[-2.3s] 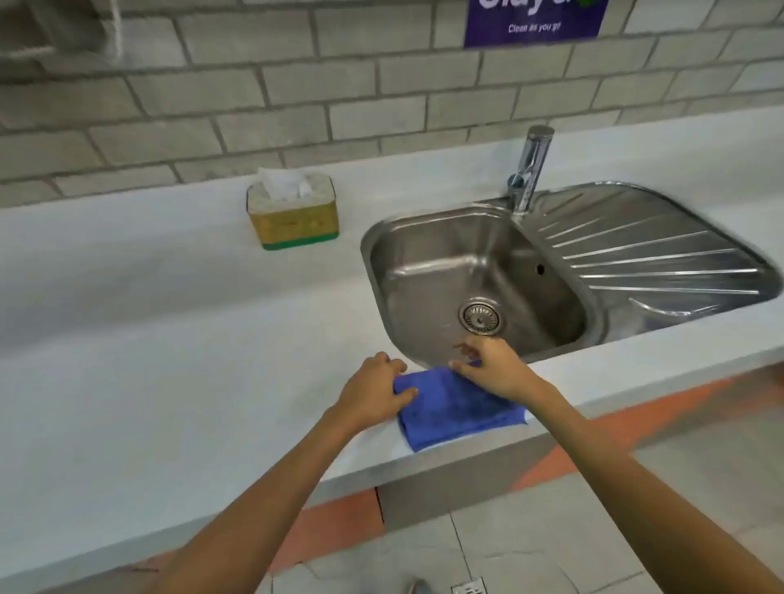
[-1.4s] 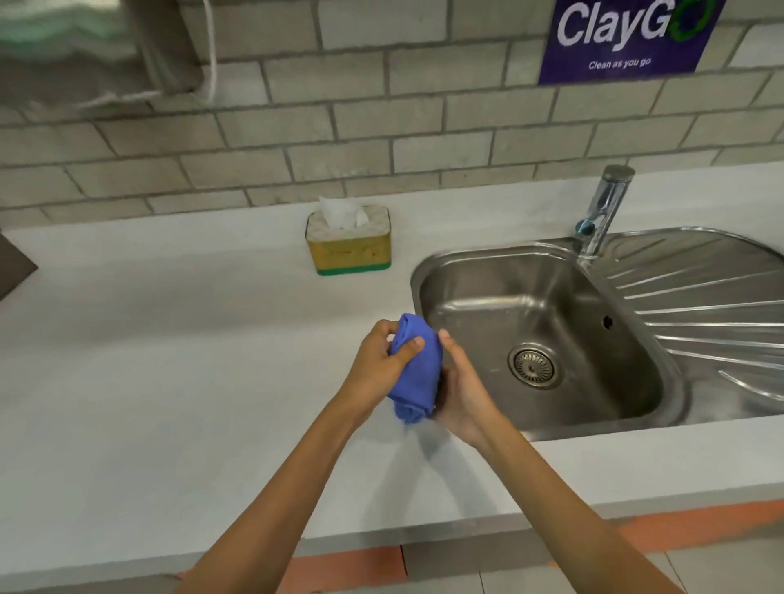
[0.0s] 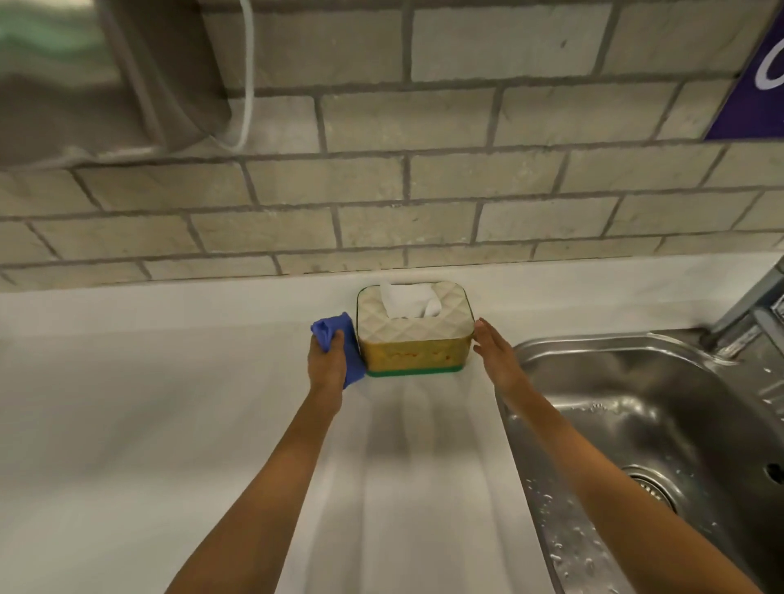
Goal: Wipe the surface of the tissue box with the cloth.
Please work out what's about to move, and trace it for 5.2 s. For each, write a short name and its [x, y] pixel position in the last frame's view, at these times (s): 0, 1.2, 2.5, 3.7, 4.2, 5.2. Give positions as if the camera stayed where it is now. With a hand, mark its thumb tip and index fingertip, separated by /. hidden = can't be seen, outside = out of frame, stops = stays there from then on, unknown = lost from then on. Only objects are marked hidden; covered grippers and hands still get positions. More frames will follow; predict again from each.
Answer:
blue cloth: [342, 347] [339, 523] [407, 446] [447, 437] [462, 471] [480, 463]
yellow and green tissue box: [414, 329] [451, 523] [454, 466] [433, 458] [432, 463] [433, 465]
left hand: [340, 332]/[335, 329] [356, 475]/[346, 511] [446, 462]/[398, 410] [486, 448]/[462, 403] [495, 503]/[474, 443] [507, 499]/[494, 440]
right hand: [474, 320]/[470, 319] outside/[540, 469] [491, 532]/[497, 419] [486, 530]/[493, 423] [488, 530]/[492, 435] [492, 534]/[493, 435]

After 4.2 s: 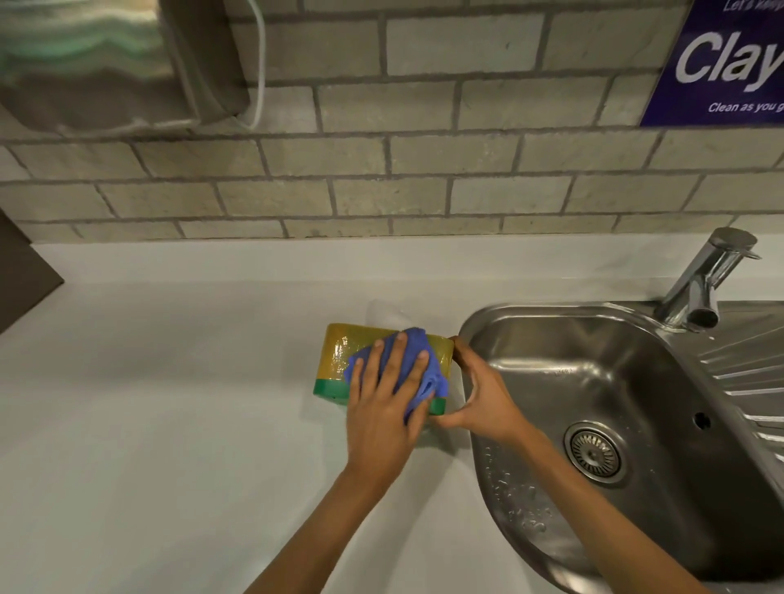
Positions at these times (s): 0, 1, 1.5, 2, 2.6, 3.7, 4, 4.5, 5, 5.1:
blue cloth: [402, 367] [417, 364] [300, 373] [304, 439] [340, 469] [306, 443] [323, 426] [312, 381] [321, 350] [320, 345]
yellow and green tissue box: [383, 366] [383, 368] [380, 394] [376, 411] [362, 417] [378, 390] [386, 393] [387, 386] [393, 357] [392, 354]
left hand: [423, 389]/[414, 350] [434, 390]/[430, 349] [306, 363]/[306, 379] [293, 407]/[312, 427] [380, 449]/[341, 451] [309, 422]/[306, 416] [335, 406]/[336, 413] [323, 360]/[323, 368] [333, 319]/[333, 341] [331, 313]/[332, 338]
right hand: [420, 414]/[432, 350] [422, 415]/[431, 347] [416, 447]/[436, 353] [413, 464]/[420, 419] [400, 526]/[415, 451] [430, 335]/[420, 337] [448, 364]/[432, 363] [446, 375]/[449, 356] [452, 322]/[430, 323] [451, 319]/[431, 320]

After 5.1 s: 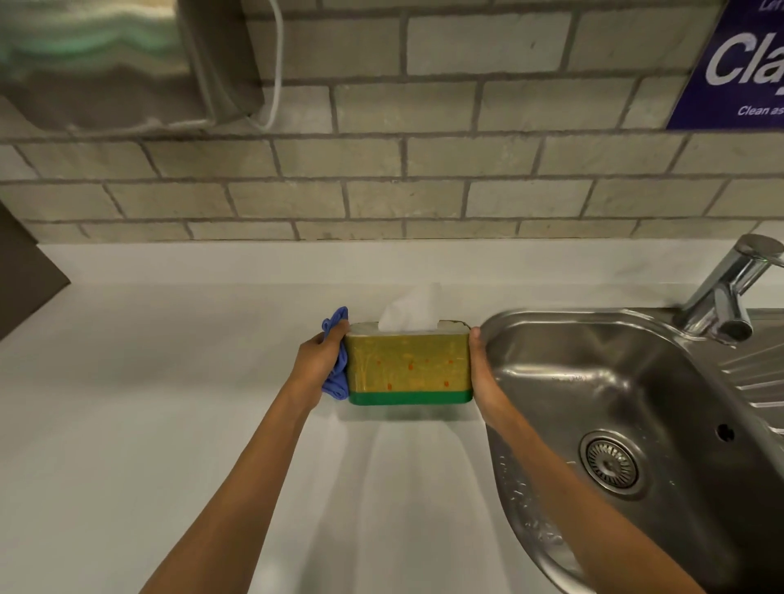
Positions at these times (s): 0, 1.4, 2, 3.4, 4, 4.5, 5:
blue cloth: [336, 353] [372, 354] [363, 354] [433, 367] [432, 377] [376, 362] [379, 384]
left hand: [347, 320]/[348, 346] [395, 359]/[371, 334] [384, 361]/[357, 330] [457, 389]/[448, 343] [458, 396]/[451, 351] [394, 365]/[363, 338] [419, 384]/[370, 352]
right hand: [472, 328]/[448, 327] [452, 347]/[443, 346] [450, 349]/[452, 346] [458, 342]/[454, 347] [461, 340]/[453, 345] [429, 367]/[462, 338] [444, 367]/[466, 349]

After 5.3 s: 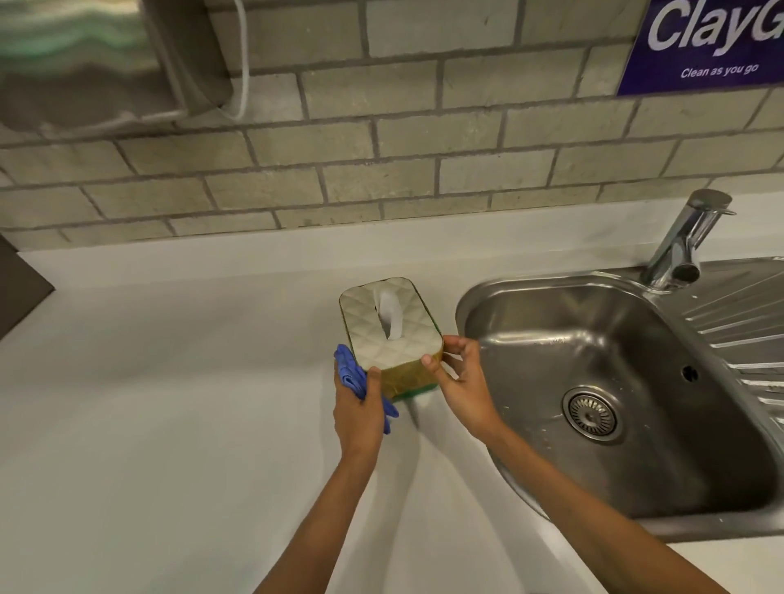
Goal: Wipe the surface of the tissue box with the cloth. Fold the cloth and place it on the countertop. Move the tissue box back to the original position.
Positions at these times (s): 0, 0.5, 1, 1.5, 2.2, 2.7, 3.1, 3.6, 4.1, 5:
blue cloth: [361, 385] [321, 382] [367, 413] [333, 371] [434, 440] [482, 464] [479, 470] [569, 535] [569, 556] [569, 556]
yellow and green tissue box: [390, 338] [395, 358] [397, 349] [398, 344] [396, 348] [396, 348] [396, 348] [396, 348] [396, 348] [395, 341]
left hand: [370, 366]/[351, 361] [319, 365]/[326, 372] [373, 381]/[368, 390] [343, 358]/[330, 366] [389, 405]/[443, 419] [477, 426]/[474, 467] [484, 447]/[493, 444] [519, 541]/[518, 530] [492, 525]/[463, 501] [342, 343]/[347, 332]
right hand: [424, 358]/[439, 341] [400, 415]/[417, 388] [453, 326]/[459, 315] [439, 352]/[455, 348] [422, 502]/[427, 428] [481, 478]/[478, 452] [499, 477]/[488, 460] [657, 531]/[641, 526] [639, 513]/[628, 478] [442, 350]/[442, 327]

